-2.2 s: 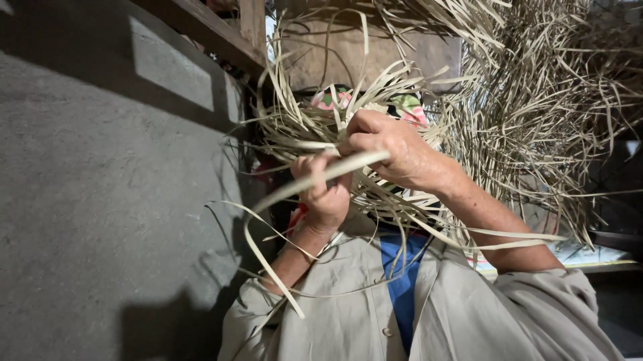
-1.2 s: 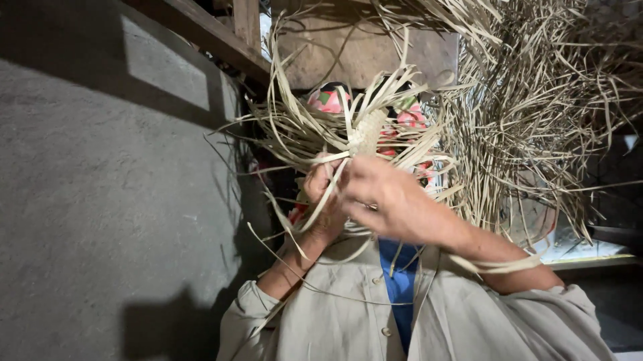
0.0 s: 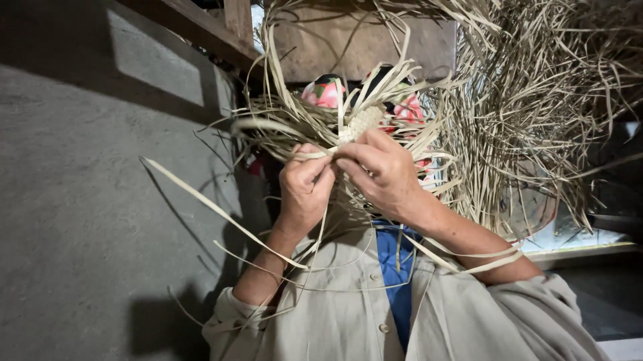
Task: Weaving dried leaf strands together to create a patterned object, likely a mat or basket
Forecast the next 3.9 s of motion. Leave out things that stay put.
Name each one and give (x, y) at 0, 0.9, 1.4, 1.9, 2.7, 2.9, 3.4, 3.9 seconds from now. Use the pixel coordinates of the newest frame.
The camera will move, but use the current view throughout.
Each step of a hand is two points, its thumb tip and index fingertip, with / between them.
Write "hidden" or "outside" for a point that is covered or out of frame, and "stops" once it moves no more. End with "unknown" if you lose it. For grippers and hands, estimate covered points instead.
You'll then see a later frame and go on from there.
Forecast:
partly woven dried-leaf piece with loose strands: (358, 128) (355, 134) (363, 132) (370, 132) (364, 135) (360, 135) (354, 138) (349, 142)
left hand: (332, 159)/(338, 160) (306, 165)/(309, 174) (323, 174)/(336, 163) (354, 131)/(357, 138) (341, 128)/(335, 149) (336, 134)/(329, 159) (330, 148)/(329, 162) (321, 158)/(320, 157)
right hand: (339, 160)/(335, 151) (345, 175)/(356, 184) (362, 169)/(363, 177) (372, 170)/(369, 179) (361, 176)/(362, 185) (356, 178)/(358, 185) (352, 180)/(355, 187) (347, 183)/(352, 189)

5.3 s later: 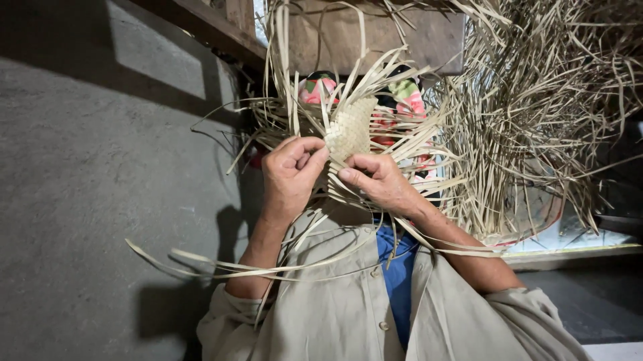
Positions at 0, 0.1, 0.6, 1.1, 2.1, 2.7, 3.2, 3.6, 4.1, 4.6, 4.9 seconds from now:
partly woven dried-leaf piece with loose strands: (350, 131) (349, 132) (348, 133) (347, 129) (349, 98) (346, 91) (348, 99) (352, 84) (365, 78) (363, 76) (365, 66)
left hand: (327, 149)/(325, 146) (326, 148)/(325, 142) (320, 150)/(322, 145) (293, 164)/(295, 169) (309, 143)/(312, 138) (310, 121)/(311, 121) (330, 124)/(316, 102) (340, 116)/(327, 93) (327, 131)/(323, 106) (310, 119)/(310, 119) (324, 124)/(307, 91)
right hand: (341, 173)/(343, 179) (340, 174)/(341, 179) (338, 177)/(340, 181) (336, 170)/(340, 174) (345, 149)/(349, 145) (355, 147)/(357, 151) (368, 122)/(367, 128) (377, 149)/(380, 111) (408, 117)/(416, 124) (399, 120)/(400, 110) (385, 145)/(432, 73)

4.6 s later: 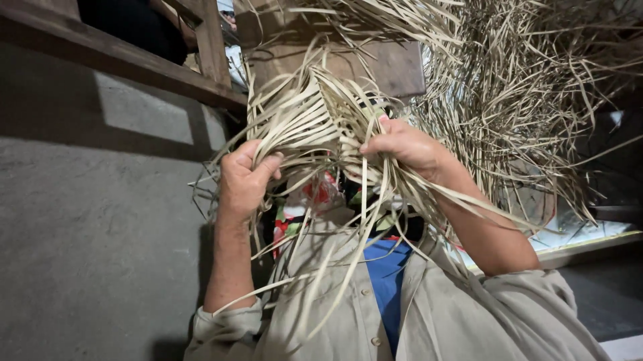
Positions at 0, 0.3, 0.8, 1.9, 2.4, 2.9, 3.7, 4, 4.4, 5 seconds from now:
partly woven dried-leaf piece with loose strands: (323, 112) (321, 104) (328, 111) (278, 170) (283, 180) (283, 183) (299, 194) (297, 196) (301, 160) (313, 159)
left hand: (281, 155)/(281, 155) (293, 158)/(274, 131) (288, 177)/(289, 176) (227, 201)/(232, 196) (218, 192)/(245, 187) (267, 207)/(251, 195) (283, 225)/(274, 222) (280, 230)/(270, 222) (289, 197)/(279, 189) (254, 194)/(245, 190)
right hand: (361, 146)/(363, 137) (351, 171)/(381, 103) (371, 136)/(371, 138) (316, 211)/(304, 199) (322, 218)/(305, 207) (319, 238)/(306, 209) (285, 313)/(267, 283) (297, 293)/(287, 255) (285, 226)/(307, 221) (314, 213)/(318, 204)

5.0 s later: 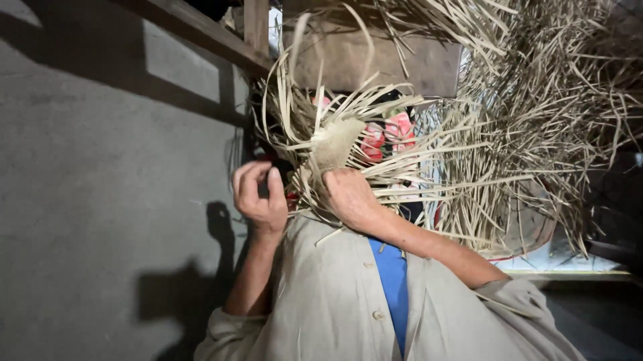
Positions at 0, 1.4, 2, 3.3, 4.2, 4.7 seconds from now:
partly woven dried-leaf piece with loose strands: (335, 143) (292, 157) (300, 164) (304, 165) (308, 165) (311, 155)
left hand: (278, 167)/(271, 163) (268, 166)/(261, 160) (279, 179)/(269, 168) (267, 158)/(274, 168) (273, 163)/(280, 161) (288, 164)/(289, 152)
right hand: (325, 193)/(331, 187) (326, 140)/(315, 118) (327, 151)/(324, 126) (335, 145)/(334, 130) (339, 138)/(339, 125) (338, 131)/(345, 113)

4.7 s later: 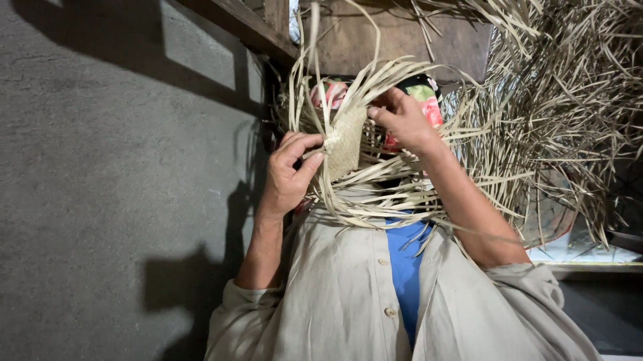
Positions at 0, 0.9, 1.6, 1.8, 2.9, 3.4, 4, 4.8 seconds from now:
partly woven dried-leaf piece with loose strands: (343, 143) (352, 135) (348, 139) (344, 140) (345, 139) (354, 129) (351, 126) (352, 139)
left hand: (321, 153)/(322, 140) (320, 140)/(328, 135) (319, 153)/(314, 149) (309, 160)/(310, 150) (319, 159)/(313, 153) (332, 155)/(331, 149) (329, 154)/(334, 148) (339, 151)/(330, 153)
right hand: (369, 119)/(376, 99) (341, 183)/(349, 183) (346, 189)/(344, 188) (344, 190)/(342, 189) (347, 188)/(346, 185) (339, 161)/(320, 153) (335, 153)/(337, 146) (465, 118)/(461, 135)

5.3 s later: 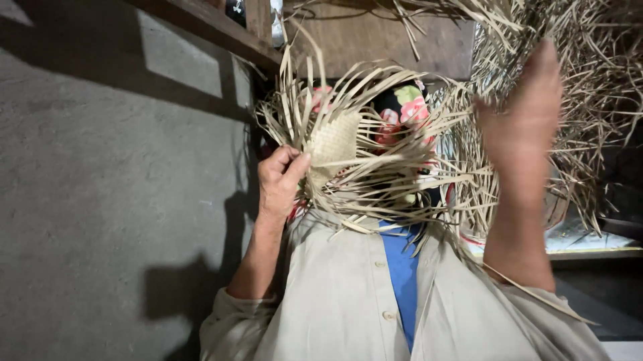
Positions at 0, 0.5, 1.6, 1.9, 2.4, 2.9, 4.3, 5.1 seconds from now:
partly woven dried-leaf piece with loose strands: (334, 143) (336, 133) (346, 113) (345, 112) (339, 117) (323, 114) (329, 121) (335, 128)
left hand: (306, 155)/(303, 166) (313, 159)/(317, 160) (323, 141)/(322, 135) (325, 147)/(325, 138) (277, 136)/(284, 128) (303, 129)/(302, 124) (312, 138)/(308, 138) (308, 150)/(312, 136)
right hand: (488, 93)/(526, 46) (334, 173)/(334, 159) (348, 170)/(345, 164) (340, 174)/(343, 163) (350, 175)/(350, 169) (319, 126)/(313, 120) (426, 155)/(405, 211) (325, 177)/(330, 176)

